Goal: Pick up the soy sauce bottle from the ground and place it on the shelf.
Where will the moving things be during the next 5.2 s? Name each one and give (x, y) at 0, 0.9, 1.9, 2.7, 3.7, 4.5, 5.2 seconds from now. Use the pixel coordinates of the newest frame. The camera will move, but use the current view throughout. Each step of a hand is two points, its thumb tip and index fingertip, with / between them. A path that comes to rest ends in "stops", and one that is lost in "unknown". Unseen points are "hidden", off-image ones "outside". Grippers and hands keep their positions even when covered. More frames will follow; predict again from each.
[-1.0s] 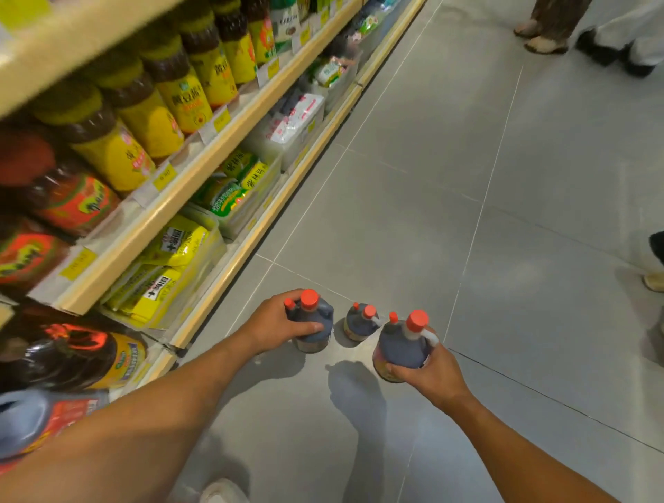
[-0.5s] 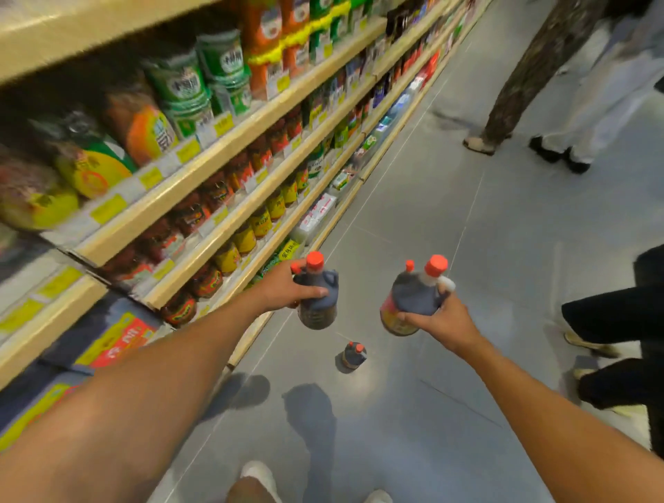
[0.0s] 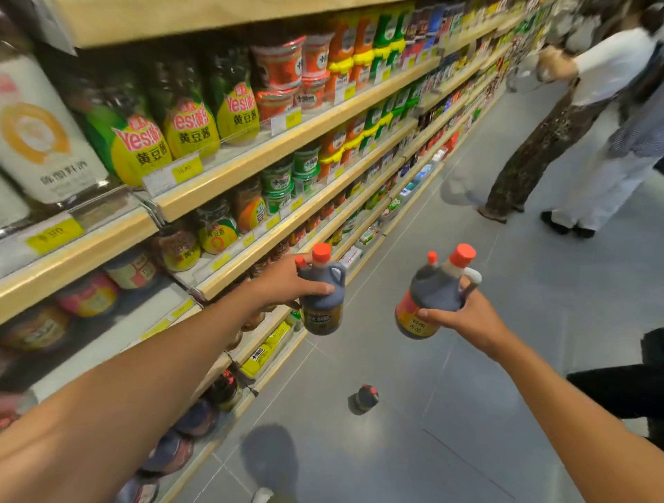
dark bottle with red cap and orange label: (323, 295) (143, 348) (8, 414) (32, 365) (45, 344) (19, 363) (19, 363)
dark bottle with red cap and pink label: (432, 296) (262, 287) (120, 315) (106, 305) stops
left hand: (333, 286)/(330, 266) (143, 327)/(126, 318) (20, 410)/outside (45, 350)/(12, 371) (3, 389)/outside outside outside
right hand: (421, 312)/(433, 276) (267, 305)/(261, 281) (136, 340)/(118, 296) (141, 355)/(133, 330) (49, 370)/(69, 342) (81, 355)/(85, 331) (96, 306)/(106, 286)

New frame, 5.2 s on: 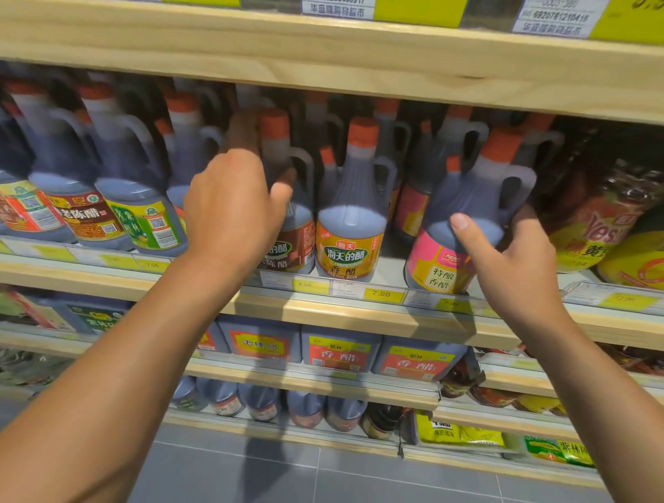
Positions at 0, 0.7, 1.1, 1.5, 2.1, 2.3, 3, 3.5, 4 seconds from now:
dark bottle with red cap and pink label: (462, 223) (427, 216) stops
dark bottle with red cap and cream label: hidden hidden outside outside outside outside outside outside (606, 282)
left hand: (280, 172)/(249, 194) (283, 183)/(251, 170) (436, 357)/(453, 332) outside outside outside outside outside (612, 336)/(562, 237)
right hand: (459, 217)/(479, 207) (422, 246)/(449, 227) (583, 462)/(587, 446) outside outside outside outside outside (620, 341)/(630, 257)

